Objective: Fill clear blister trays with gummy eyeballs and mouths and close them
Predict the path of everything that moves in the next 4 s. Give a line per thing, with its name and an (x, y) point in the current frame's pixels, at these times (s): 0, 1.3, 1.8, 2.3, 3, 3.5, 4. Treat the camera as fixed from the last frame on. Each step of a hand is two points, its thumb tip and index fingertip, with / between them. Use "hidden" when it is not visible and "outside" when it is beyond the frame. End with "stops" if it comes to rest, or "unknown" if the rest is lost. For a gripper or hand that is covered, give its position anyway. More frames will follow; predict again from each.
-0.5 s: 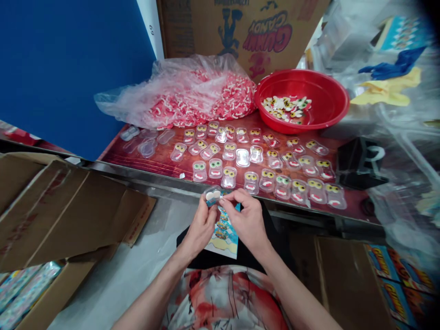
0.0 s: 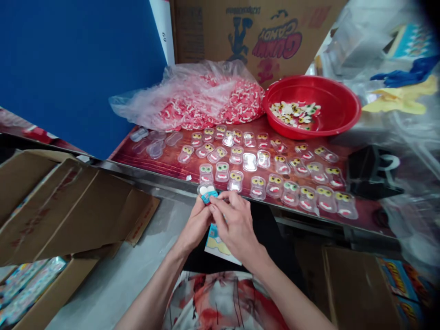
filled clear blister tray with blue label: (208, 195) (165, 168) stops
empty clear blister tray: hidden hidden (139, 146) (134, 146) (126, 147) (126, 145) (131, 142)
empty clear blister tray: (173, 138) hidden hidden hidden (160, 128) (154, 146) (158, 134)
left hand: (217, 205)/(214, 199) (159, 149)/(139, 141) (142, 150)/(132, 142) unknown
right hand: (214, 203)/(209, 205) (157, 139)/(157, 133) (156, 146)/(153, 142) (155, 146)/(154, 140) (168, 135)/(165, 132) (167, 146)/(161, 145) (160, 141)/(159, 137)

